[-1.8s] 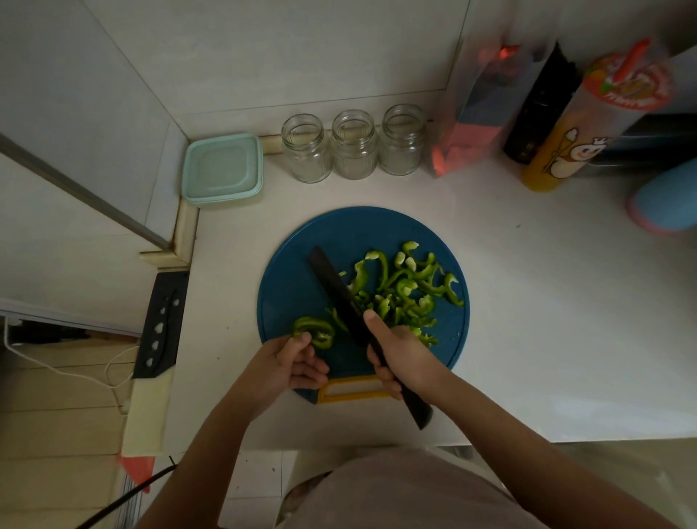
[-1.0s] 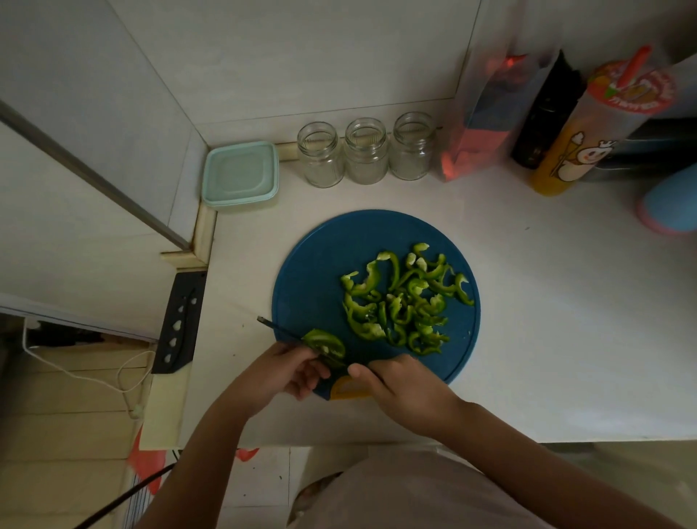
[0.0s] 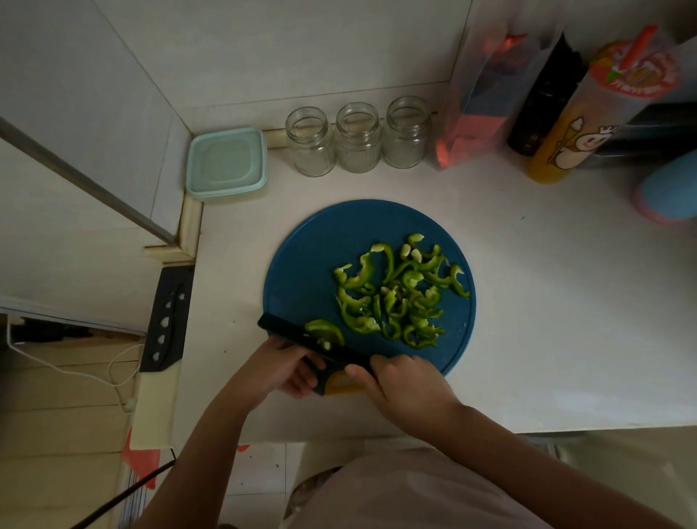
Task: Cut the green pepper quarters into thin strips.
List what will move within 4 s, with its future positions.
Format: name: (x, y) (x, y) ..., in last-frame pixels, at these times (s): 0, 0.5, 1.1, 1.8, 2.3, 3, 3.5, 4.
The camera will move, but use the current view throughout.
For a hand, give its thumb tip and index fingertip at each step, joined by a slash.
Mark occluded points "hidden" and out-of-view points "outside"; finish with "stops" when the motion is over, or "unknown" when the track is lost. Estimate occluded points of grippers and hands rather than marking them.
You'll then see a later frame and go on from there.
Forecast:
black kitchen knife: (340, 353) (343, 355) (331, 346) (332, 353) (335, 356) (334, 335) (336, 366) (334, 364)
left hand: (315, 342)/(320, 368) (310, 339)/(307, 367) (314, 338)/(311, 355) (311, 344)/(312, 355) (312, 344)/(314, 356) stops
right hand: (359, 374)/(371, 376) (366, 381)/(372, 378) (335, 347)/(363, 383) (342, 362)/(370, 393) (338, 365)/(367, 391) (337, 329)/(355, 368) (349, 381)/(367, 401) (341, 382)/(360, 395)

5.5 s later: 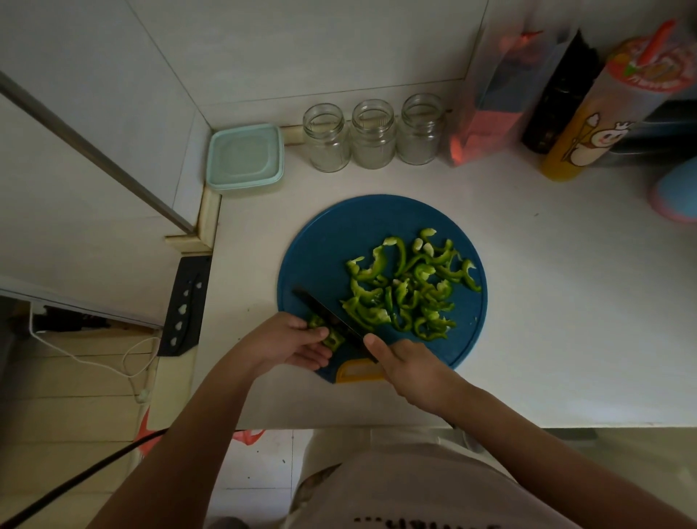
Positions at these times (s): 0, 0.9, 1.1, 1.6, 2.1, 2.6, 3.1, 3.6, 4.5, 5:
black kitchen knife: (357, 339) (344, 324) (361, 326) (351, 337) (342, 337) (324, 325) (354, 317) (331, 342) (323, 344) (324, 340)
green pepper quarter: (328, 334) (325, 332) (324, 334) (324, 334) (323, 334) (315, 327) (318, 332) (319, 334) (321, 331) (323, 329)
left hand: (330, 334)/(327, 345) (331, 338)/(329, 344) (333, 337)/(329, 344) (334, 338)/(327, 344) (333, 337)/(325, 345) (328, 338)/(323, 347) (325, 334)/(316, 348) (321, 339)/(319, 343) (315, 341)/(319, 341) (316, 342)/(319, 341)
right hand: (362, 335)/(396, 375) (340, 354)/(357, 310) (363, 315)/(396, 353) (355, 327)/(390, 367) (371, 373)/(368, 323) (330, 321)/(347, 347) (359, 314)/(385, 346) (337, 341)/(363, 376) (330, 353)/(348, 385) (330, 341)/(344, 377)

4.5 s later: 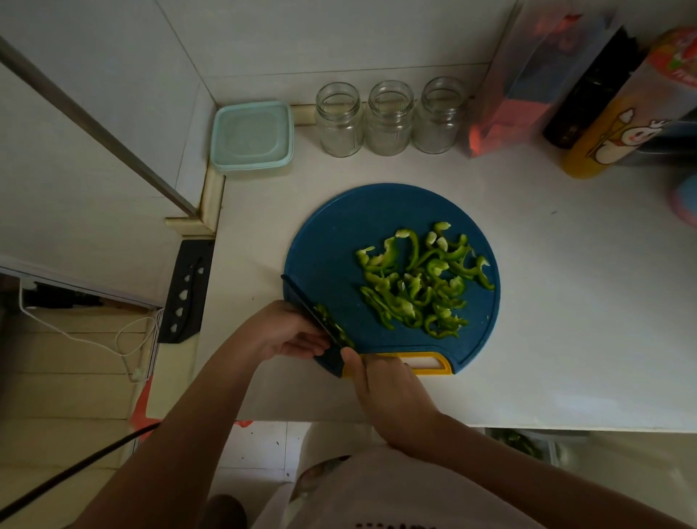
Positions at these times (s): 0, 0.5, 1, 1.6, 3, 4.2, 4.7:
black kitchen knife: (333, 339) (334, 335) (364, 307) (348, 333) (384, 311) (339, 329) (338, 327)
green pepper quarter: (329, 324) (330, 322) (327, 324) (331, 325) (332, 300) (329, 309) (329, 308)
left hand: (322, 334)/(326, 334) (323, 335)/(326, 334) (333, 329)/(331, 337) (334, 331)/(334, 335) (347, 314)/(337, 281) (330, 320)/(329, 322) (331, 319)/(331, 321)
right hand: (341, 350)/(356, 381) (341, 337)/(352, 372) (367, 297)/(383, 339) (357, 400)/(369, 336) (391, 307)/(399, 359) (347, 333)/(377, 370) (345, 333)/(374, 369)

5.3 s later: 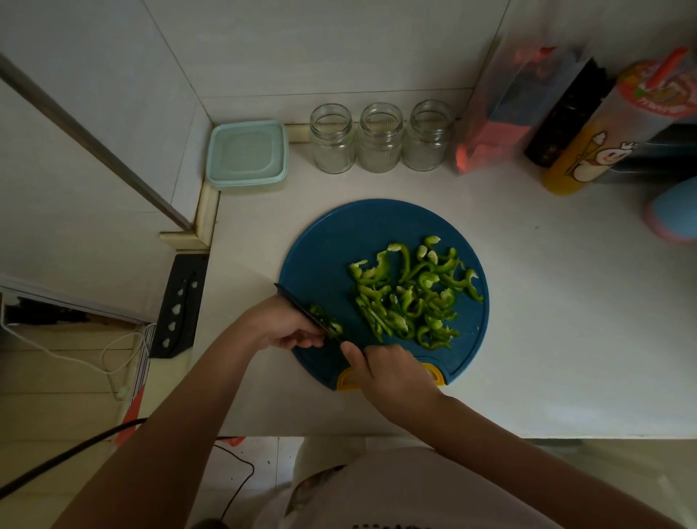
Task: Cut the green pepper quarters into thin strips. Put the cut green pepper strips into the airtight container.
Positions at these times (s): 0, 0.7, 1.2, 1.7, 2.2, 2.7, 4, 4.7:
black kitchen knife: (335, 337) (347, 331) (336, 342) (330, 340) (339, 332) (323, 314) (500, 267) (529, 261)
left hand: (323, 334)/(324, 335) (328, 329)/(324, 336) (324, 333)/(325, 332) (320, 335)/(326, 333) (323, 332)/(323, 336) (322, 331)/(322, 334) (373, 279)/(392, 228) (322, 218)/(315, 203)
right hand: (341, 341)/(369, 377) (354, 330)/(380, 371) (345, 341)/(362, 381) (336, 345)/(359, 382) (346, 330)/(347, 346) (328, 372)/(338, 317) (488, 276)/(517, 277) (519, 269)/(528, 268)

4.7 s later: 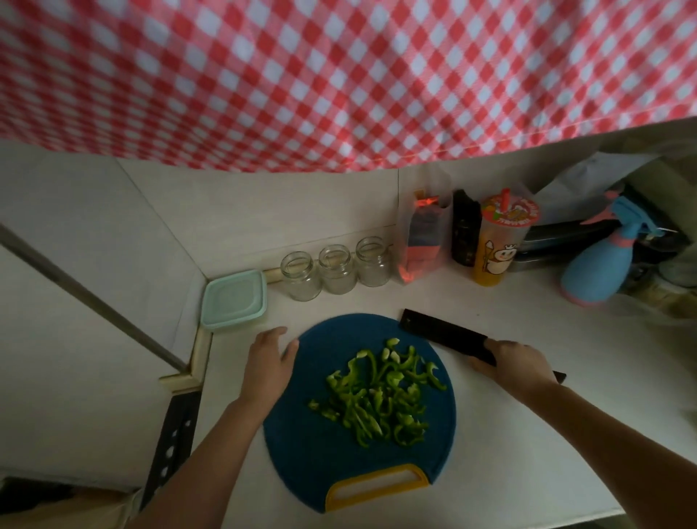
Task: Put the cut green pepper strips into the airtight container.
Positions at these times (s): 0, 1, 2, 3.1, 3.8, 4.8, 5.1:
black kitchen knife: (477, 345) (448, 322) (456, 326) stops
mint green container lid: (234, 299) (236, 300) (281, 338) (232, 339) stops
clear plastic container: (237, 311) (240, 312) (314, 345) (355, 332) (402, 347) (441, 358) (442, 361)
left hand: (293, 340)/(288, 329) (229, 333)/(231, 326) (305, 355)/(304, 342) (230, 369)/(227, 368) (374, 347)/(373, 339) (280, 380)/(286, 402) (274, 367)/(295, 389)
right hand: (467, 354)/(478, 351) (438, 319)/(449, 310) (315, 329)/(330, 303) (379, 315)/(373, 306) (427, 332)/(419, 317) (470, 362)/(455, 360) (470, 362)/(455, 357)

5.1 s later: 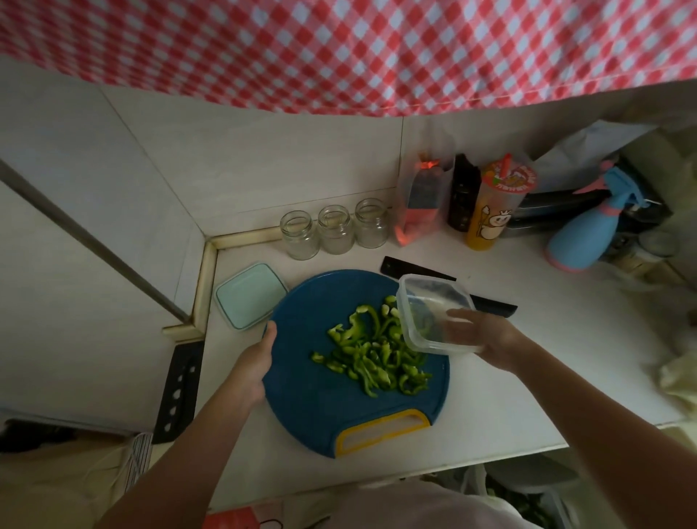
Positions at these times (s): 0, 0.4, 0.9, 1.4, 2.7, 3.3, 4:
round blue cutting board: (355, 360) (304, 344) (308, 322) (358, 319) (338, 329) (340, 329) (343, 336)
pile of green pepper strips: (376, 349) (327, 330) (329, 303) (393, 298) (381, 306) stops
clear plastic container: (438, 314) (459, 331) (477, 320) stops
left hand: (277, 319)/(296, 340) (221, 309)/(242, 330) (215, 301)/(243, 311) (264, 285)/(289, 305) (259, 304)/(287, 313) (262, 303)/(286, 311) (259, 310)/(287, 319)
right hand: (460, 319)/(447, 314) (479, 302)/(473, 313) (434, 287)/(442, 264) (324, 330)/(316, 327) (428, 336)/(426, 333) (375, 341)/(387, 292) (387, 343)/(397, 325)

